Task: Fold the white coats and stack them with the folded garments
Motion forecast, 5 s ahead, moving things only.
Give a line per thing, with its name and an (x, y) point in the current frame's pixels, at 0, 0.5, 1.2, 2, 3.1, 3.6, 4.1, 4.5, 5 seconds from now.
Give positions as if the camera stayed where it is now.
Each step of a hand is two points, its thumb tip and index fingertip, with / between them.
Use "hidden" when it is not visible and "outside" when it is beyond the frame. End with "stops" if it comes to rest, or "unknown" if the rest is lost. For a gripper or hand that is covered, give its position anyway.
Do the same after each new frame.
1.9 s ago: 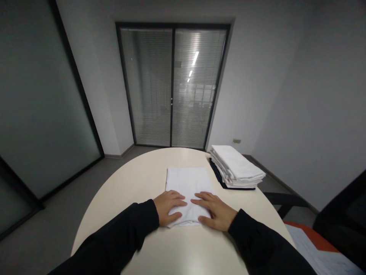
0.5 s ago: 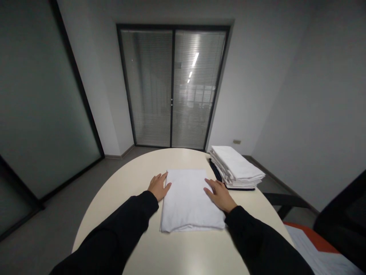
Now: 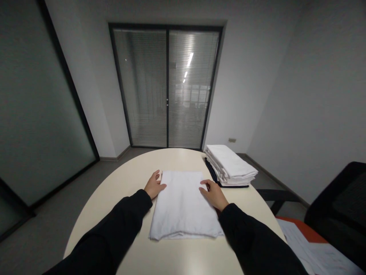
folded white coat: (184, 202) (185, 205) (186, 204) (186, 203) (187, 210) (187, 206) (187, 208) (186, 203) (186, 203)
left hand: (166, 185)/(160, 171) (166, 189)/(170, 177) (166, 190)/(171, 177) (165, 195)/(171, 177) (166, 194)/(171, 183) (165, 188)/(168, 183) (165, 195)/(169, 189) (162, 193)/(167, 185) (160, 193)/(167, 185)
right hand: (201, 188)/(201, 184) (203, 187)/(205, 175) (205, 186)/(205, 172) (204, 191)/(199, 179) (204, 195)/(201, 191) (203, 194)/(201, 189) (205, 192)/(200, 188) (212, 188)/(202, 186) (178, 215)/(173, 209)

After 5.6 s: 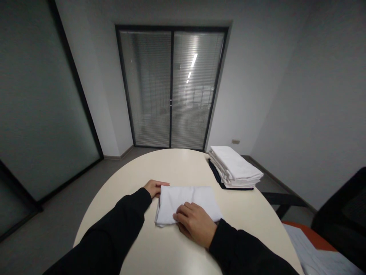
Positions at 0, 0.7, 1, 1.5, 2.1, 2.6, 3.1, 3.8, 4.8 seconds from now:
folded white coat: (188, 204) (189, 203) (189, 203) (183, 198) (178, 197) (179, 197) (180, 197) (182, 197) (184, 199)
left hand: (166, 191)/(170, 186) (180, 211)/(185, 193) (178, 229)/(187, 196) (178, 213)/(188, 195) (194, 208)/(199, 196) (197, 218)/(205, 204) (190, 205)/(193, 191) (182, 199)/(176, 182) (164, 182)/(166, 180)
right hand: (179, 223)/(175, 220) (200, 190)/(199, 187) (205, 190)/(204, 185) (204, 194)/(200, 186) (204, 190)/(198, 186) (203, 188)/(199, 186) (206, 184)/(201, 182) (190, 201)/(188, 185) (199, 215)/(193, 192)

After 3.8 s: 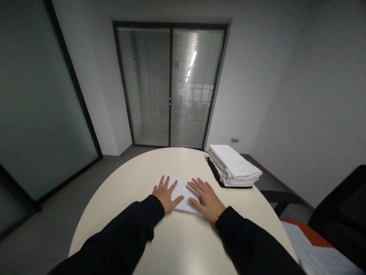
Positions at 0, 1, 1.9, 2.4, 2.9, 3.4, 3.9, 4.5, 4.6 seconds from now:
folded white coat: (182, 196) (184, 198) (185, 198) (185, 199) (185, 196) (185, 193) (185, 191) stops
left hand: (182, 198)/(177, 182) (164, 181)/(166, 179) (179, 194)/(183, 182) (182, 224)/(184, 190) (178, 213)/(186, 194) (176, 207)/(186, 198) (174, 202)/(182, 199) (169, 197)/(181, 190) (170, 197)/(182, 190)
right hand: (191, 200)/(188, 184) (199, 214)/(193, 191) (198, 215)/(192, 192) (198, 221)/(191, 192) (197, 214)/(187, 195) (198, 210)/(187, 199) (196, 206)/(189, 199) (200, 200)/(190, 190) (201, 197)/(193, 192)

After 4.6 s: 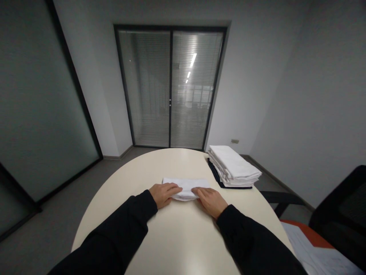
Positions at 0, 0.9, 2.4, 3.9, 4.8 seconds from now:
left hand: (170, 197)/(182, 190) (176, 198)/(183, 192) (182, 200)/(179, 182) (180, 189)/(173, 177) (163, 180)/(167, 178)
right hand: (201, 197)/(192, 191) (200, 195)/(190, 187) (186, 194)/(190, 180) (195, 187)/(198, 178) (194, 187)/(197, 178)

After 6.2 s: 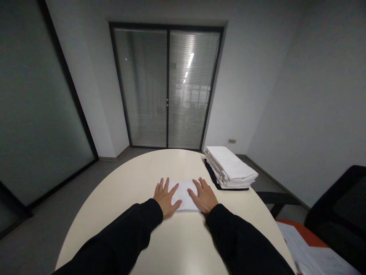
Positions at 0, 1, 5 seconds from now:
left hand: (180, 201)/(178, 184) (177, 197)/(171, 179) (175, 193)/(172, 183)
right hand: (190, 190)/(194, 180) (197, 184)/(196, 183) unknown

